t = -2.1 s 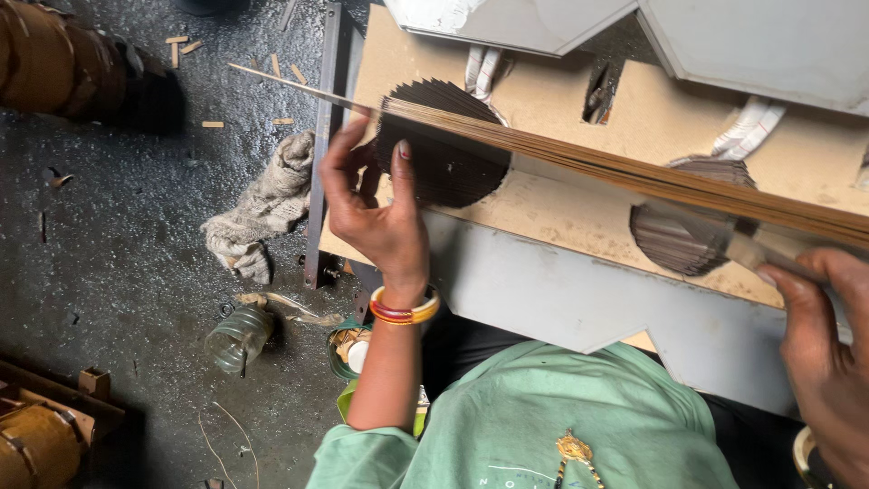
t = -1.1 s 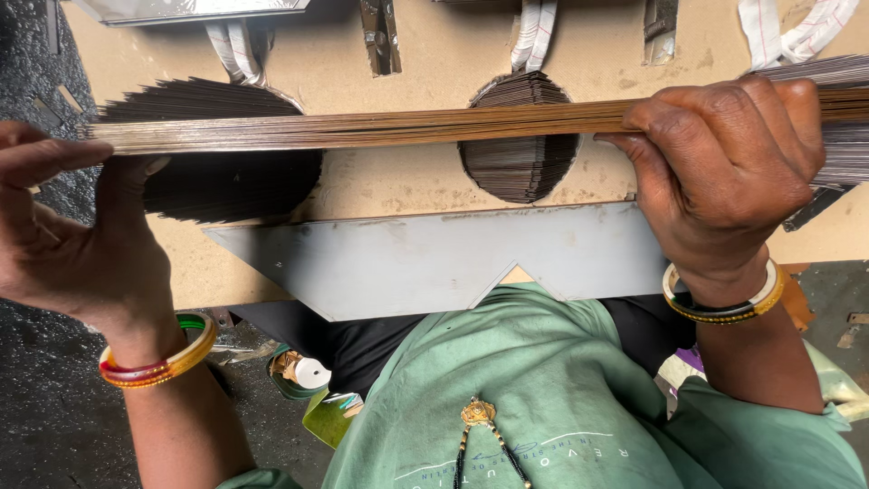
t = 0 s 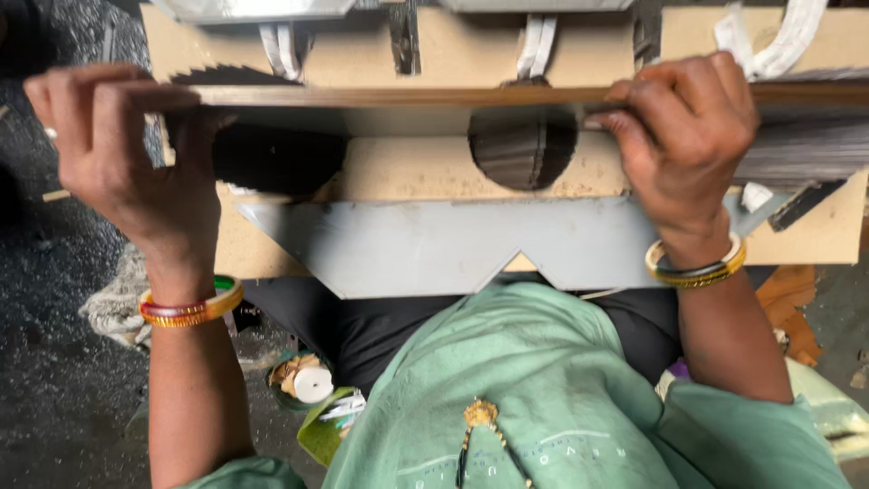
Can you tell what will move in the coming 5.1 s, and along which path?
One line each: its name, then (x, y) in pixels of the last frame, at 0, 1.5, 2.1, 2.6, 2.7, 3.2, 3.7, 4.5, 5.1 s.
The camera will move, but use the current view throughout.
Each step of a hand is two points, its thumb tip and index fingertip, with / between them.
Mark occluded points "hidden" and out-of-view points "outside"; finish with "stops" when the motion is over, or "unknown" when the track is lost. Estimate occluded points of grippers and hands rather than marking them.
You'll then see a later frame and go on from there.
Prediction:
notched grey steel lamination sheet: (517, 225) (517, 225) (517, 225) (517, 225) (517, 225) (517, 222) (517, 233) (580, 142) (564, 132)
left hand: (221, 118)/(184, 106) (286, 102)/(262, 108) (262, 133)/(267, 120) (496, 275)/(475, 184) (495, 277)/(475, 185) (496, 275)/(475, 186) (462, 280)/(473, 238) (555, 142)/(573, 106) (564, 119)/(580, 106)
right hand: (606, 123)/(620, 106) (667, 115)/(662, 116) (650, 118)/(653, 129) (532, 267)/(563, 189) (532, 262)/(559, 189) (527, 257)/(553, 191) (522, 265)/(562, 244) outside outside

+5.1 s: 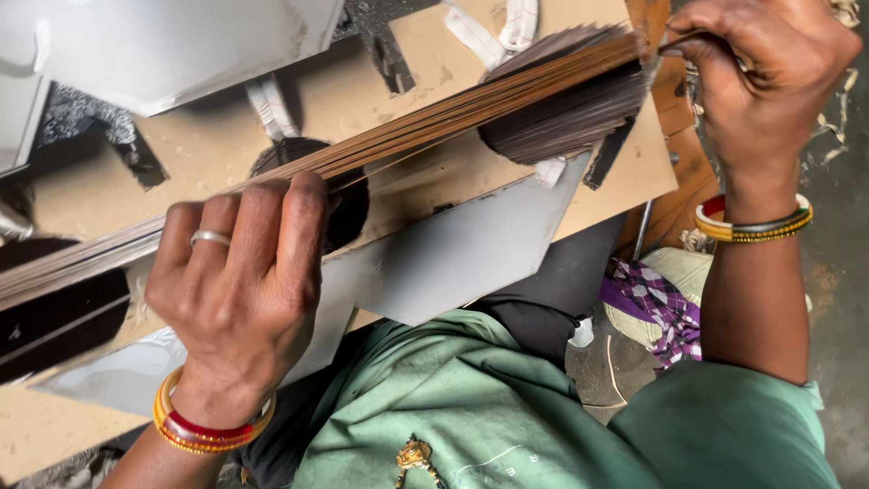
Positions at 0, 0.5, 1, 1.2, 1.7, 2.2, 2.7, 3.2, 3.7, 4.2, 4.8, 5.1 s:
notched grey steel lamination sheet: (326, 193) (325, 190) (325, 182) (317, 183) (329, 172) (329, 172) (329, 172) (329, 172) hidden hidden hidden hidden
notched grey steel lamination sheet: (348, 278) (348, 278) (348, 278) (348, 278) (348, 278) (348, 278) (367, 320) (356, 292) (333, 203) (281, 206) (292, 194) (298, 194)
left hand: (298, 194)/(302, 178) (284, 205)/(280, 191) (293, 192)/(240, 111) (321, 207)/(230, 89) (311, 250)/(301, 203) (369, 322)/(309, 249) (376, 336)/(361, 304) (71, 403)/(53, 399) outside outside outside outside
right hand: (714, 42)/(695, 20) (656, 44)/(642, 25) (598, 92)/(602, 63) (551, 154)/(603, 19) (496, 175)/(524, 89) (406, 294)/(395, 217) (434, 315)/(438, 242) (542, 233)/(537, 225) (509, 180)/(510, 178) (463, 170)/(463, 154) (445, 154)/(428, 143) (432, 153)/(415, 137)

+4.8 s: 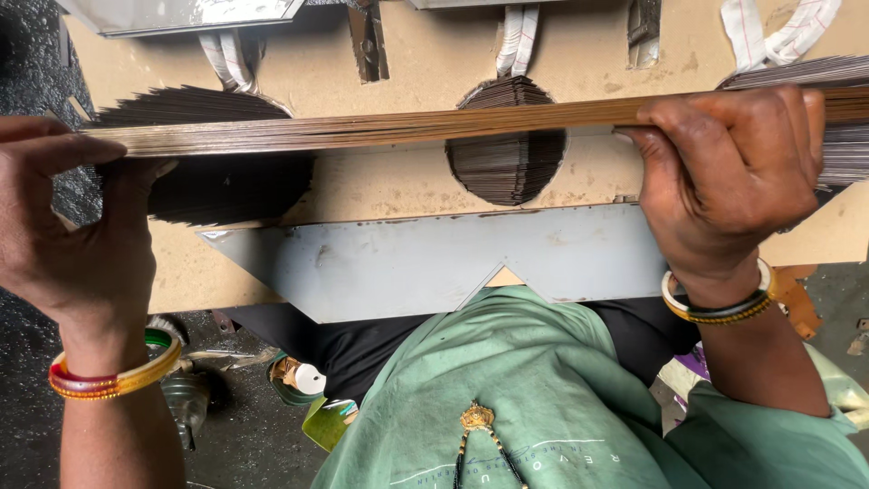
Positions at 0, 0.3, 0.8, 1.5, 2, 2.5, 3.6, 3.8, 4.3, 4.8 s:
notched grey steel lamination sheet: (502, 238) (502, 238) (502, 238) (502, 238) (502, 238) (502, 238) (502, 238) (503, 237) (506, 272) (534, 260)
left hand: (151, 186)/(112, 171) (163, 177)/(130, 167) (190, 155)/(172, 159) (242, 141)/(231, 135) (479, 285)/(456, 196) (482, 283)/(457, 197) (500, 294)/(470, 196) (500, 291)/(470, 201) (465, 289)/(481, 258) (410, 256)/(436, 227)
right hand: (656, 146)/(657, 129) (637, 140)/(642, 118) (667, 113)/(667, 126) (666, 123)/(667, 127) (521, 272)/(544, 193) (521, 269)/(543, 196) (526, 267)/(553, 199) (525, 269)/(557, 200) (529, 289)/(576, 239) (778, 227)/(778, 236)

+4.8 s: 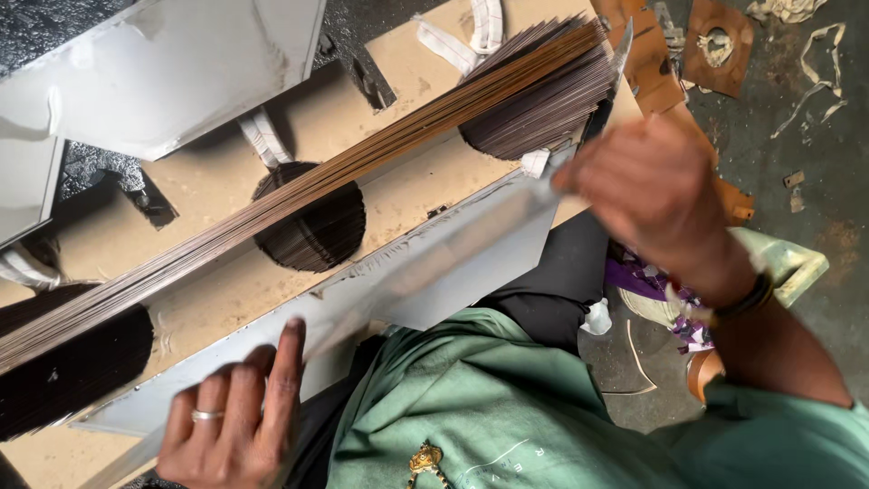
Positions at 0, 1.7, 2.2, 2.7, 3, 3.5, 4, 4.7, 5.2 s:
notched grey steel lamination sheet: (356, 310) (312, 210) (311, 207) (310, 205) stops
notched grey steel lamination sheet: (333, 296) (333, 296) (333, 296) (333, 296) (333, 296) (333, 296) (333, 296) (359, 345) (342, 311)
left hand: (277, 349)/(287, 314) (278, 217)/(271, 223) (272, 214)/(264, 210) (317, 222)/(212, 129) (295, 233)/(210, 145) (388, 326)/(320, 254) (383, 336)/(316, 270) (362, 326)/(383, 319) (98, 427)/(81, 430)
right hand: (571, 173)/(575, 180) (625, 11)/(596, 4) (614, 31)/(599, 19) (611, 72)/(591, 14) (560, 110)/(545, 37) (505, 180)/(478, 137) (423, 303)/(398, 228) (462, 315)/(458, 243) (539, 211)/(533, 205)

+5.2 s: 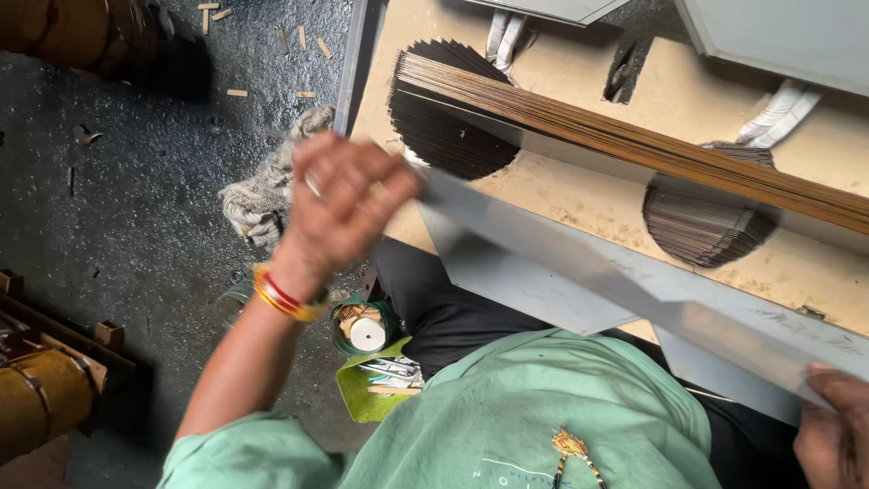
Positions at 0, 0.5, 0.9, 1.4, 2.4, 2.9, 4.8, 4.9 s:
notched grey steel lamination sheet: (631, 292) (704, 206) (677, 232) (701, 203) (726, 204) (730, 197) (713, 184) (714, 182)
left hand: (411, 184)/(416, 179) (400, 80)/(377, 64) (400, 79)/(377, 63) (375, 93)/(349, 58) (405, 101)/(389, 91) (377, 101)/(361, 90) (438, 87)/outside (423, 87)/(435, 21)
right hand: (804, 381)/(812, 373) (815, 334)/(824, 325) (813, 345)/(822, 335) (860, 315)/outside (864, 275)/outside outside (855, 233)/outside outside

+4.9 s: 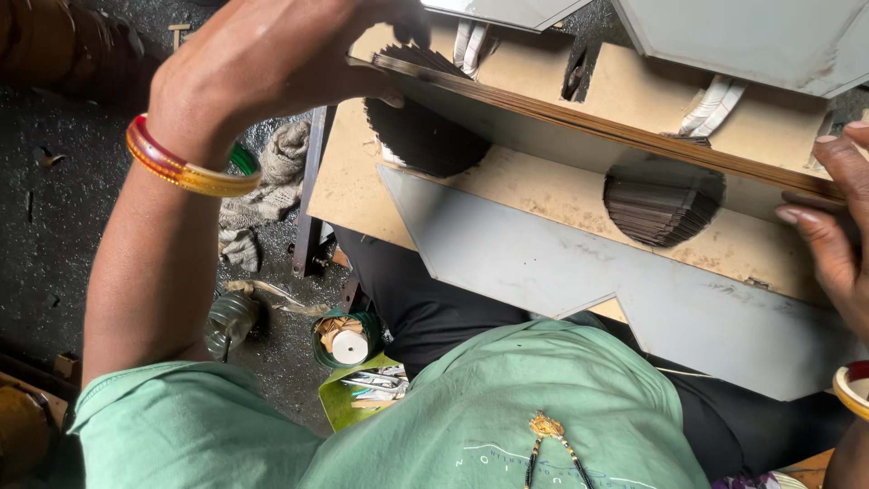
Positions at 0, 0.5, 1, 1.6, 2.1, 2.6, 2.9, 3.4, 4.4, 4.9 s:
notched grey steel lamination sheet: (661, 166) (654, 165) (598, 147) (588, 145) (572, 142) (572, 143) (571, 142) (568, 144) (670, 175) (673, 177)
left hand: (396, 88)/(404, 26) (379, 55)/(370, 45) (373, 100)/(340, 84) (377, 104)/(361, 92) (381, 109)/(365, 99) (382, 108)/(365, 96) (380, 108)/(363, 95) (379, 110)/(359, 94) (349, 94)/outside (386, 98)/(437, 8)
right hand: (808, 213)/(829, 162) (709, 200)/(745, 162) (607, 153)/(643, 146) (599, 150)/(630, 142) (586, 149)/(612, 134) (590, 151)/(611, 132) (586, 148)/(612, 133) (577, 144)/(601, 133) (675, 203)/(754, 110) (811, 223)/(847, 208)

